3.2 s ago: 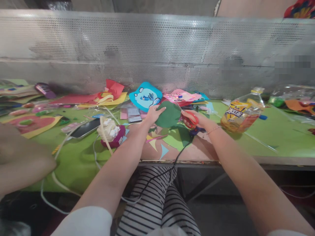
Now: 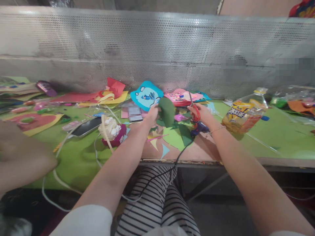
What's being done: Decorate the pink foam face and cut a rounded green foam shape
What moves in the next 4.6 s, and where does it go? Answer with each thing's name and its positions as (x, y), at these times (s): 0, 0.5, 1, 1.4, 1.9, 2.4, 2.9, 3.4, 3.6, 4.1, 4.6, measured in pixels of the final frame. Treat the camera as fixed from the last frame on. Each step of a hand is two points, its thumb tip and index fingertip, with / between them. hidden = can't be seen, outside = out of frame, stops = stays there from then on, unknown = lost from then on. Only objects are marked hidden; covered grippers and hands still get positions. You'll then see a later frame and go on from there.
rounded dark green foam piece: (166, 111) (170, 112) (174, 113) (173, 109) (170, 105) stops
red-handled scissors: (194, 110) (185, 111) (190, 108) (196, 106) (190, 111) (188, 113) (187, 113) (186, 114) (186, 114) (187, 113) (188, 112)
right hand: (186, 108)/(190, 110) (178, 115)/(179, 109) (181, 112)/(186, 107) (191, 101)/(192, 104) (185, 108)/(184, 111) (183, 109)/(183, 114) (182, 109)/(184, 115) (182, 109)/(183, 116) (181, 109)/(183, 115) (183, 107)/(183, 114) (184, 107)/(184, 115)

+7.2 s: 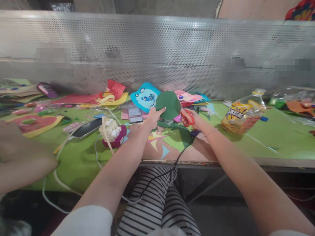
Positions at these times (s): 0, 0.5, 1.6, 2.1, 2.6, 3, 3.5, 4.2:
rounded dark green foam piece: (168, 106) (169, 106) (171, 107) (172, 109) (172, 110) (172, 111) (172, 113) (172, 116)
red-handled scissors: (186, 115) (186, 115) (188, 115) (189, 114) (190, 114) (192, 115) (193, 116) (194, 117)
left hand: (167, 108)/(165, 105) (168, 109)/(166, 107) (170, 111)/(168, 109) (171, 113)/(170, 111) (171, 115)/(170, 113) (172, 117)/(170, 114) unknown
right hand: (182, 111)/(183, 117) (181, 111)/(183, 117) (182, 110)/(184, 117) (184, 109)/(185, 116) (185, 109)/(185, 116) (185, 110)/(187, 118) (187, 112)/(191, 120) (187, 113)/(188, 121)

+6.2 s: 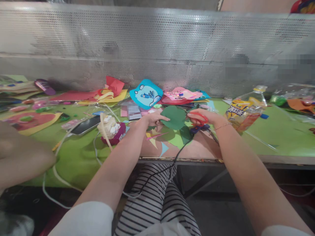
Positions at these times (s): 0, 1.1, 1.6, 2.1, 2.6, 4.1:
rounded dark green foam piece: (173, 117) (171, 107) (172, 109) (171, 110) (171, 110) hidden
red-handled scissors: (195, 117) (191, 110) (191, 111) (190, 113) (191, 114) (187, 112)
left hand: (171, 121)/(170, 118) (166, 113)/(167, 107) (168, 113)/(167, 109) (167, 113)/(166, 111) (166, 113)/(165, 111) unknown
right hand: (186, 115)/(193, 121) (183, 110)/(185, 107) (185, 109)/(187, 112) (184, 111)/(188, 115) (184, 112)/(188, 116) (178, 114)/(183, 110)

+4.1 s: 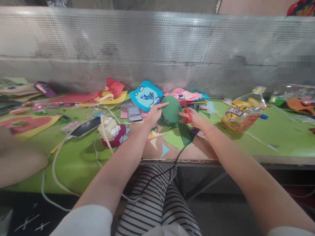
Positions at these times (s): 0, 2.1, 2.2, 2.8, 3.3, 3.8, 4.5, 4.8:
right hand: (178, 115)/(183, 111) (183, 111)/(186, 115) (184, 110)/(185, 113) (181, 112)/(182, 109) (182, 111)/(185, 107) (181, 113)/(182, 109) (184, 107)/(186, 109) (181, 110)/(182, 114)

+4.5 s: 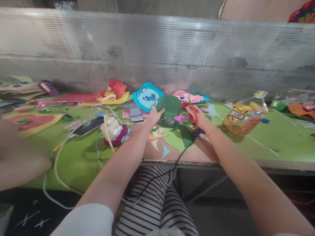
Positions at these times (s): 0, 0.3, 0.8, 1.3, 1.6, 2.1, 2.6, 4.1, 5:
red-handled scissors: (192, 112) (188, 115) (189, 116) (190, 115) (190, 116) (190, 116) (191, 115) (193, 115) (185, 118)
right hand: (186, 108)/(187, 110) (182, 111)/(184, 116) (182, 112)/(185, 116) (182, 111)/(185, 116) (183, 111)/(185, 116) (184, 112)/(186, 115) (184, 111)/(187, 116) (187, 113)/(188, 115) (178, 113)/(179, 118)

